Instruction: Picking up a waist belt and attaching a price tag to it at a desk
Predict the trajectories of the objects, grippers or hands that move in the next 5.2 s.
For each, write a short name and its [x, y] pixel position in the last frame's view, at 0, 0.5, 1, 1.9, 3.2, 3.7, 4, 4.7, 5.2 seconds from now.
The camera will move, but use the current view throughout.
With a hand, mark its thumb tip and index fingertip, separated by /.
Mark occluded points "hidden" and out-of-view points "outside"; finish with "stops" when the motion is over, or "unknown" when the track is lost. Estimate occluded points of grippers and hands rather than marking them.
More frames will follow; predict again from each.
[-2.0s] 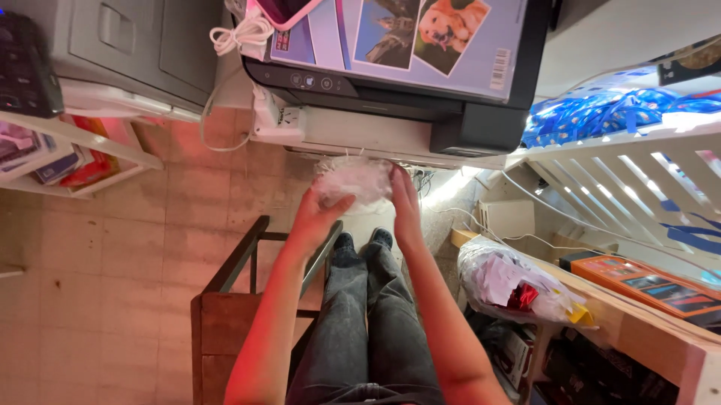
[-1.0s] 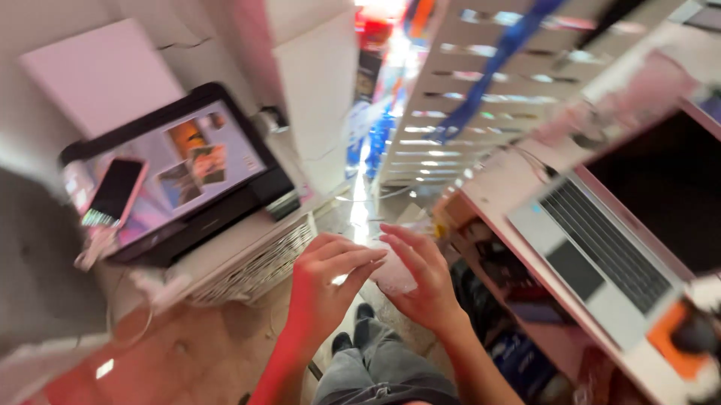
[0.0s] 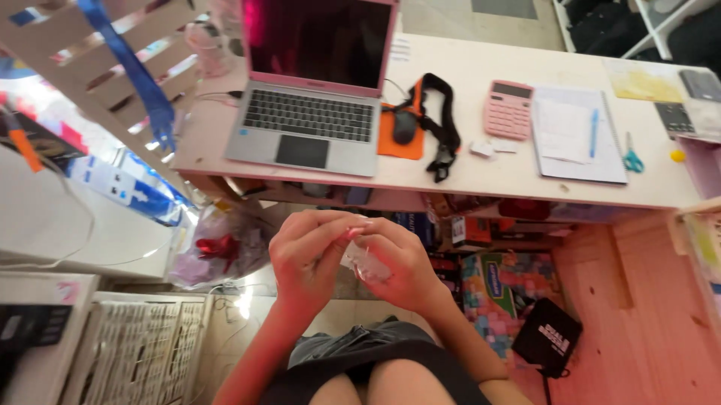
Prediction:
clear plastic bag: [367, 260] [467, 227] [470, 166] [500, 160] [480, 102] [486, 74] stops
left hand: [356, 226]/[364, 228] [481, 179]/[489, 183] [478, 104]/[484, 105] [474, 21]/[480, 23] [469, 90]/[470, 88] [488, 90]/[487, 87] [520, 110]/[518, 108] [488, 142]/[495, 121] [484, 155]/[486, 140]
right hand: [349, 263]/[356, 244] [490, 219]/[475, 210] [484, 149]/[475, 141] [507, 142]/[502, 135] [502, 90]/[516, 80] [510, 79]/[518, 69] [511, 120]/[510, 117] [527, 114]/[530, 111] [527, 121]/[528, 121]

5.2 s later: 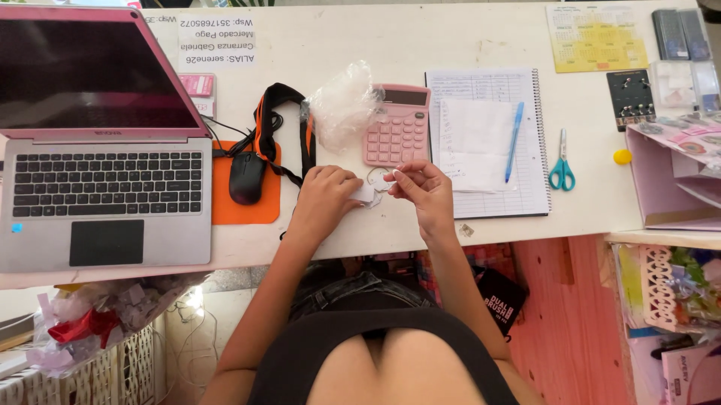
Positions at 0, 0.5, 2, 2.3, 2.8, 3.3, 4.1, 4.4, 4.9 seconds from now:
small white price tag: [363, 194] [361, 194] [356, 187] [358, 187] [368, 195] [373, 205] [378, 205] [381, 210] [375, 212]
left hand: [359, 204]/[358, 185] [355, 206]/[354, 185] [342, 193]/[342, 174] [347, 195]/[346, 174] [370, 205]/[373, 182] [374, 214]/[375, 191] [375, 220]/[382, 197] [370, 204]/[376, 197] [366, 204]/[360, 203]
right hand: [397, 173]/[400, 169] [383, 179]/[384, 173] [375, 194]/[374, 189] [377, 197]/[375, 192] [382, 194]/[375, 187] [377, 204]/[371, 204] [385, 198]/[382, 194] [380, 203]/[378, 199] [374, 207]/[366, 203]

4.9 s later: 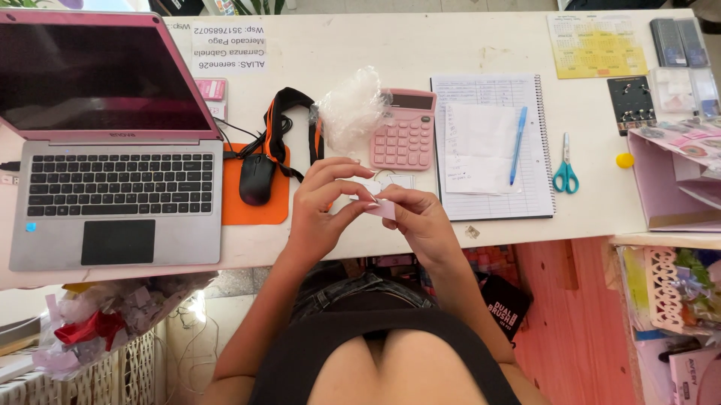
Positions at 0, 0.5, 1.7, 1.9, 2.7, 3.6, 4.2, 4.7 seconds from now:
small white price tag: [383, 209] [362, 195] [377, 210] [371, 205] hidden [355, 230] [334, 233] hidden
left hand: [376, 199]/[370, 198] [349, 184]/[349, 185] [367, 193]/[364, 186] [367, 192]/[366, 186] [370, 200]/[370, 194] [363, 204]/[363, 200] [349, 191]/[352, 183] [340, 254]/[343, 222]
right hand: [382, 205]/[374, 200] [383, 220]/[387, 209] [378, 190]/[381, 187] [369, 200]/[372, 196] [367, 206]/[371, 203] [363, 211]/[369, 201] [361, 185]/[368, 179] [349, 210]/[348, 204]

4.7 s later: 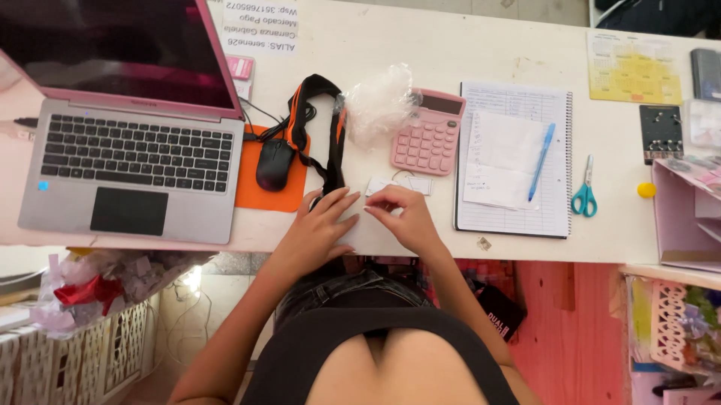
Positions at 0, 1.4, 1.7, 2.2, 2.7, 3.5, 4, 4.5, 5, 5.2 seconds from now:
small white price tag: hidden [369, 220] [357, 226] [361, 211] [364, 210] [326, 199] [335, 227] [314, 234] [287, 212] [282, 204]
left hand: [350, 251]/[356, 219] [364, 227]/[371, 217] [334, 221]/[363, 231] [351, 221]/[352, 214] [356, 217]/[356, 210] [321, 191]/[321, 195] [334, 207]/[330, 209] [314, 211]/[310, 209] [273, 178]/[271, 156] [281, 177]/[270, 148]
right hand: [365, 209]/[365, 202] [373, 223]/[399, 203] [359, 228]/[383, 203] [352, 223]/[373, 202] [355, 219]/[377, 195] [342, 247]/[342, 236] [346, 227]/[344, 219] [315, 225]/[313, 223] [282, 196]/[280, 196] [279, 190]/[276, 189]

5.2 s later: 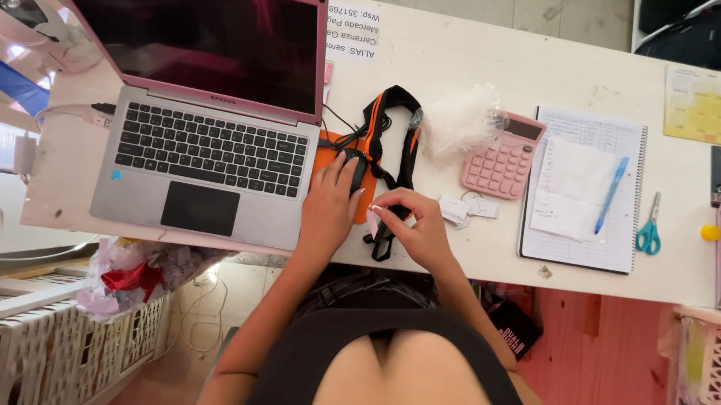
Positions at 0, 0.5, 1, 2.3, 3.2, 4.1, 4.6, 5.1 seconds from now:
black and orange waist belt: [394, 149] [394, 149] [392, 148] [386, 190] [394, 199] [407, 199] [413, 209] [401, 203]
small white price tag: [373, 223] [371, 216] hidden [401, 224] [409, 227] [432, 239] [455, 268] [415, 212]
left hand: [359, 190]/[354, 160] [352, 200]/[349, 169] [397, 215]/[381, 201] [388, 194]/[391, 174] [386, 169]/[393, 170] [400, 179]/[395, 187] [400, 181]/[401, 189] [385, 173]/[378, 175]
right hand: [375, 209]/[372, 208] [372, 200]/[370, 198] [421, 197]/[419, 195] [415, 222]/[410, 223] [414, 214]/[411, 216] [445, 230]/[442, 232] [477, 259]/[474, 256] [421, 218]/[422, 222]

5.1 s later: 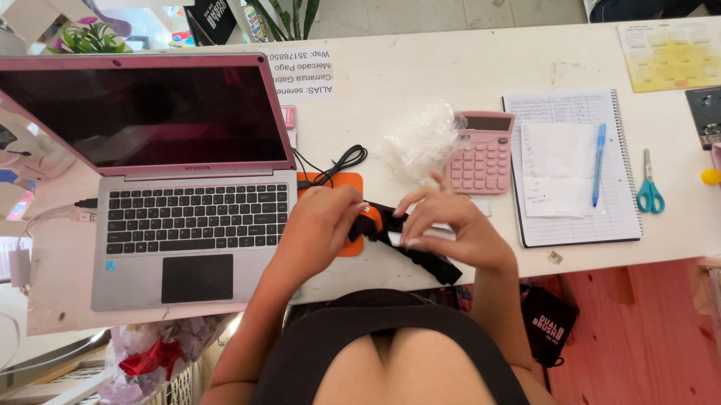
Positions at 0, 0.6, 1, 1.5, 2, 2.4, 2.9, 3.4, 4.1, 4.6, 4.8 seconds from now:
black and orange waist belt: [389, 227] [386, 221] [385, 214] [380, 214] [376, 224] stops
small white price tag: [399, 239] [407, 261] [433, 252] [407, 224] [380, 221] [377, 218] [383, 229] [378, 226] [379, 226] [384, 226] [391, 230]
left hand: [363, 205]/[358, 208] [358, 196]/[365, 204] [335, 184]/[341, 193] [360, 193]/[357, 199] [368, 207]/[362, 204] [369, 203]/[362, 204] [367, 201]/[369, 200] [372, 202]/[361, 192] [367, 205]/[354, 190] [373, 207]/[370, 188] [373, 204]/[373, 191]
right hand: [406, 243]/[409, 247] [410, 264]/[408, 259] [438, 250]/[437, 247] [414, 216]/[414, 218] [389, 209]/[384, 205] [384, 213]/[387, 209] [380, 213]/[383, 208] [376, 219]/[378, 211] [383, 210]/[377, 202] [384, 220]/[376, 210] [386, 222]/[379, 213]

